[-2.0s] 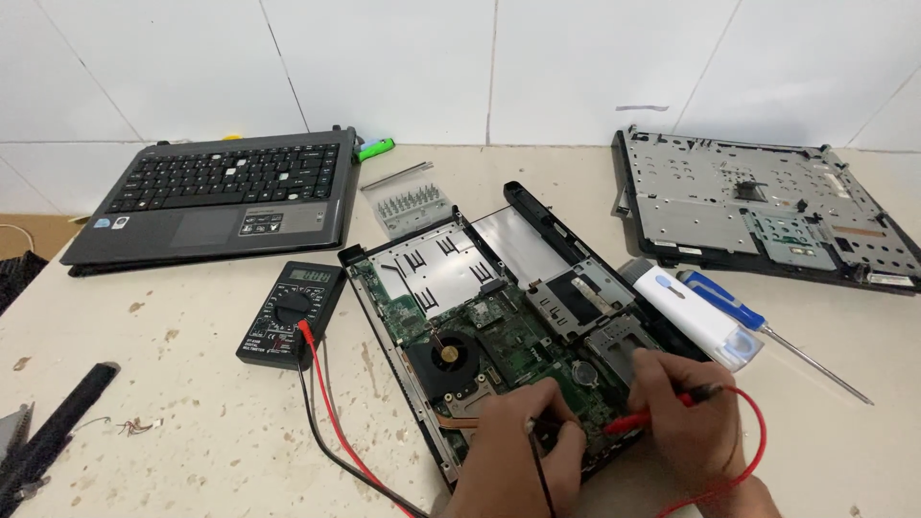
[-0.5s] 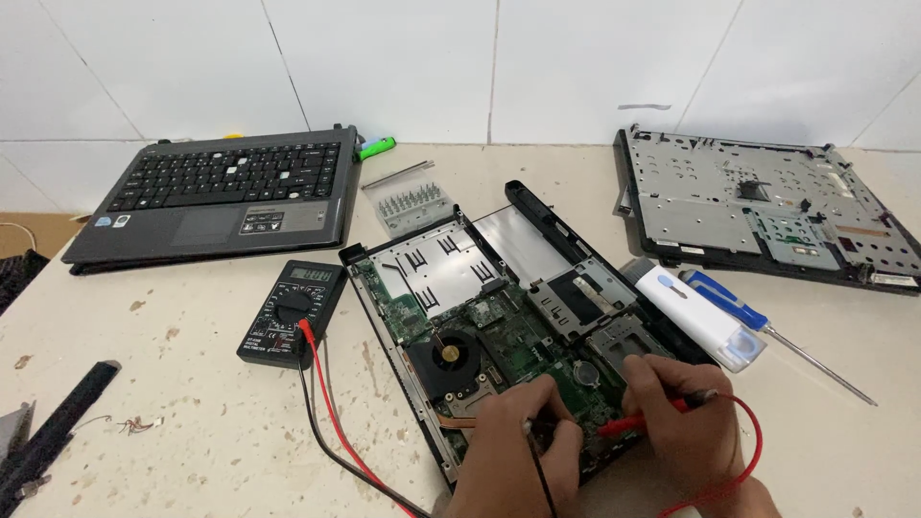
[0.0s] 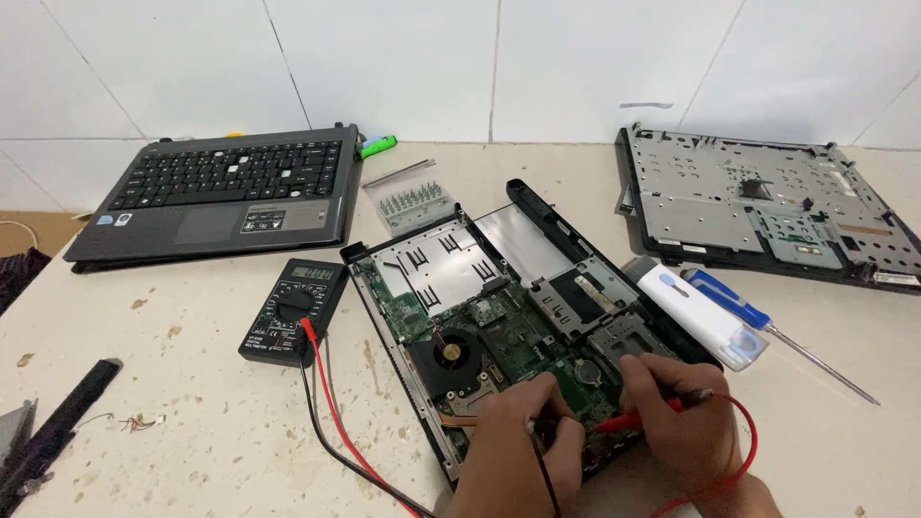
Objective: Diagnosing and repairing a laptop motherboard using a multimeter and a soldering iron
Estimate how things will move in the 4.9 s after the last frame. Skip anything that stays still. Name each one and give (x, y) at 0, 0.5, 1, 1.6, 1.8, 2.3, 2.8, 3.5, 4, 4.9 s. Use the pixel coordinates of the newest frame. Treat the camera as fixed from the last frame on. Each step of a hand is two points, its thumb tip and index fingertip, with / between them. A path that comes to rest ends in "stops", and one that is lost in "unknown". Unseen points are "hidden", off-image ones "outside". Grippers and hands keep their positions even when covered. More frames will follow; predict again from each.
left hand: (568, 420)/(559, 435) (565, 410)/(559, 428) (571, 406)/(557, 427) (569, 410)/(557, 431) (568, 410)/(559, 428) (565, 412)/(556, 427) (569, 408)/(562, 426) (568, 407)/(559, 425) (561, 402)/(552, 422) (557, 401)/(537, 426)
right hand: (628, 357)/(632, 411) (626, 357)/(634, 408) (625, 356)/(631, 404) (630, 352)/(630, 399) (632, 352)/(629, 398) (631, 350)/(629, 404) (630, 351)/(630, 399) (629, 351)/(635, 403) (629, 362)/(637, 409) (609, 370)/(635, 417)

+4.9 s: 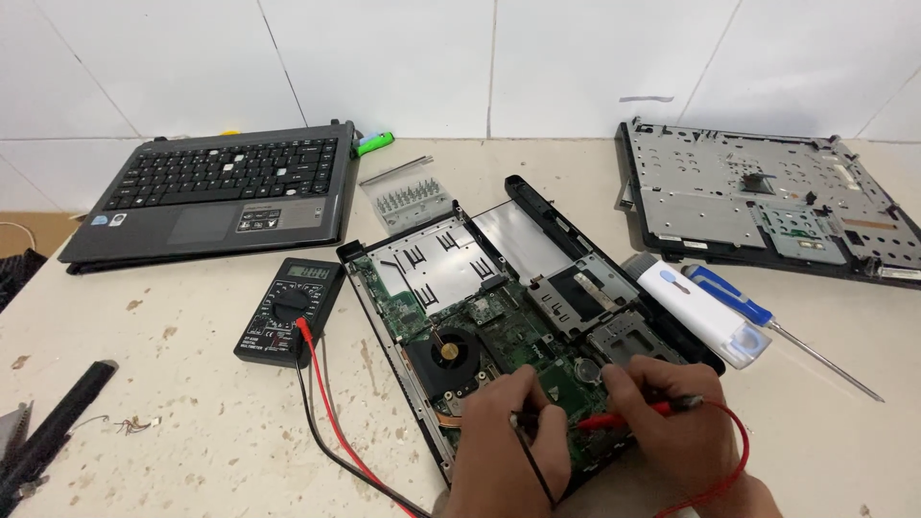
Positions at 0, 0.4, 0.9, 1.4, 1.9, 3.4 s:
right hand: (609, 369)/(635, 417) (606, 372)/(637, 415) (601, 378)/(634, 418) (604, 378)/(637, 421) (602, 377)/(632, 418) (604, 367)/(616, 408)

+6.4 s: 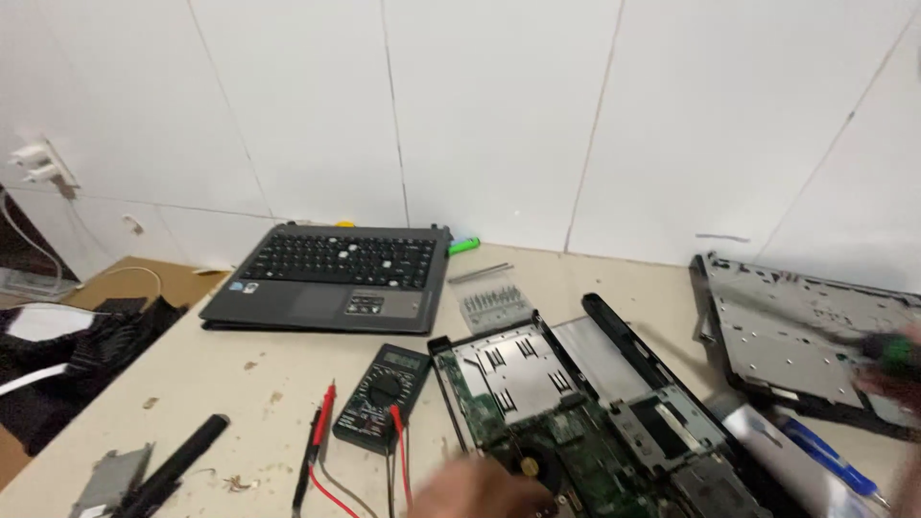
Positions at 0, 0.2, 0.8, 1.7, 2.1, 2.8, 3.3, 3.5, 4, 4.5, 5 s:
green-handled soldering iron: (878, 347) (765, 327) (626, 323) (520, 328) (521, 330) (525, 332) (527, 339) (528, 340) (531, 340) (536, 343) (541, 340)
left hand: (558, 397)/(557, 358) (575, 439)/(570, 400) (544, 410)/(535, 385) (462, 438)/(455, 425) (461, 442)/(452, 426) (464, 477)/(469, 444) (467, 477)/(470, 450) (467, 477)/(469, 452) (452, 476)/(465, 449) (442, 470)/(472, 448) (442, 470)/(466, 441)
right hand: outside (819, 329)/(815, 320) (629, 280)/(602, 313) (518, 299)/(523, 331) (518, 301)/(525, 333) (528, 302)/(532, 338) (537, 300)/(534, 336) (539, 299)/(534, 336) (541, 299)/(533, 336) (553, 300)/(540, 336) (561, 299)/(545, 337)

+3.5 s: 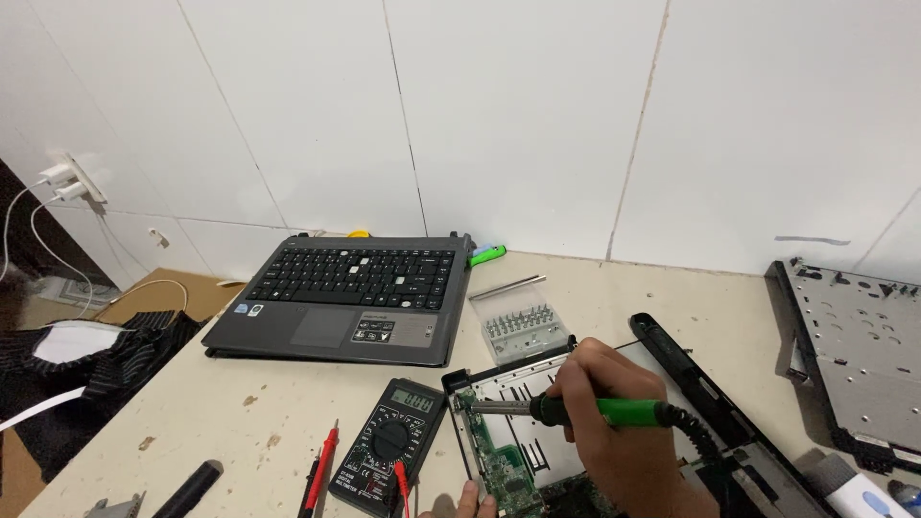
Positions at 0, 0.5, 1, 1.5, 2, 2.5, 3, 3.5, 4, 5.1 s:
green-handled soldering iron: (555, 410) (559, 411) (566, 417) (573, 411) (567, 430) (563, 432) (567, 437) stops
left hand: outside/(497, 494) outside/(491, 495) outside/(498, 496) outside/(491, 491) outside/(477, 517) outside/(496, 499) outside/(494, 504) outside/(493, 496) stops
right hand: (570, 356)/(564, 403) (572, 357)/(563, 403) (588, 361)/(571, 406) (599, 357)/(579, 405) (586, 373)/(567, 420) (585, 382)/(566, 426) (590, 383)/(571, 431) (591, 383)/(570, 431) (591, 385)/(574, 432) (587, 375)/(570, 427)

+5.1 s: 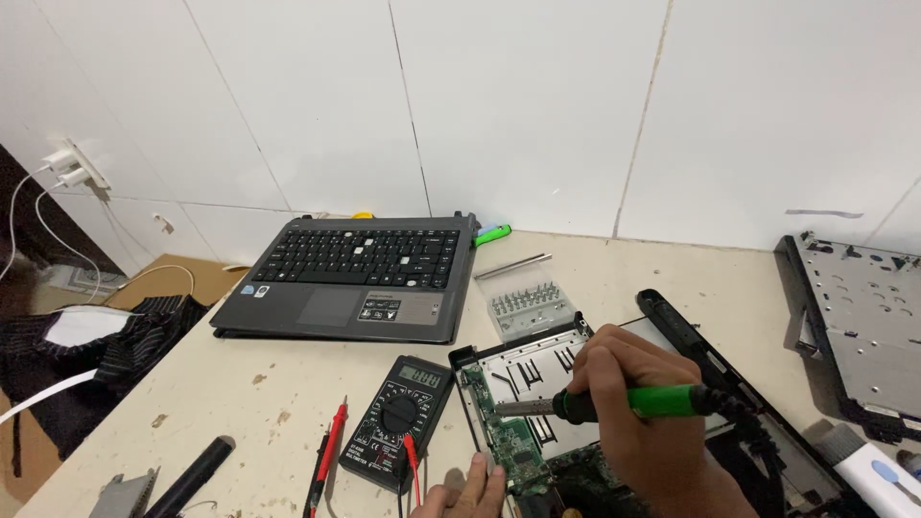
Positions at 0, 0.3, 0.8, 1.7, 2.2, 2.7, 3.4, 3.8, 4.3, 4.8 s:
green-handled soldering iron: (581, 406) (580, 407) (585, 406) (592, 407) (591, 406) (597, 405) stops
right hand: (599, 343)/(581, 396) (598, 345)/(580, 396) (605, 342)/(585, 395) (612, 340)/(591, 393) (614, 340)/(592, 393) (618, 340)/(598, 393) (622, 340)/(602, 396) (624, 338)/(604, 394) (626, 340)/(604, 396) (623, 340)/(605, 402)

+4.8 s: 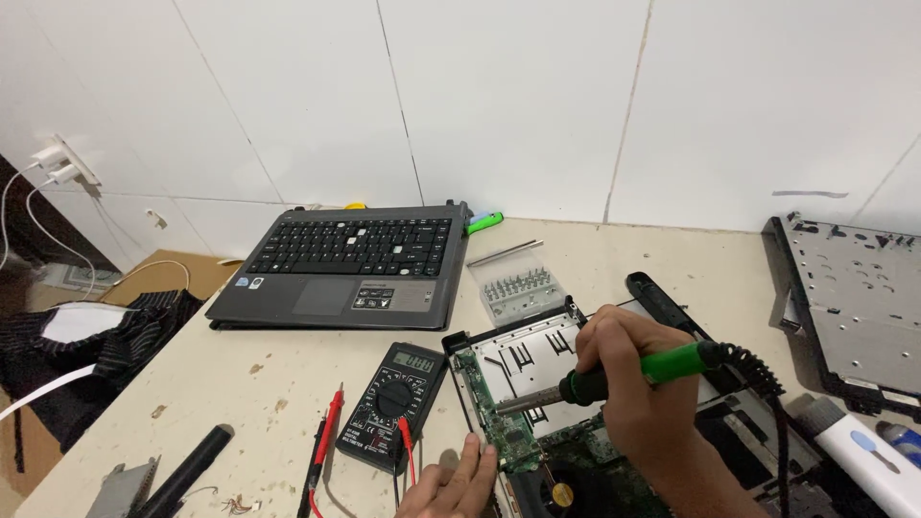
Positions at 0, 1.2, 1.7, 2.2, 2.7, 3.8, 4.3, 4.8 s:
green-handled soldering iron: (587, 384) (589, 385) (593, 384) (604, 375) (609, 371) (601, 380) (569, 380) (559, 376)
left hand: (485, 484)/(493, 447) (498, 499)/(496, 447) (491, 489)/(493, 446) (498, 496)/(497, 446) (490, 492)/(495, 447) (486, 480)/(494, 445) stops
right hand: (606, 318)/(590, 379) (608, 321)/(593, 377) (613, 318)/(594, 375) (622, 309)/(610, 367) (628, 300)/(618, 360) (609, 314)/(606, 373) (543, 331)/(593, 374) (556, 326)/(592, 373)

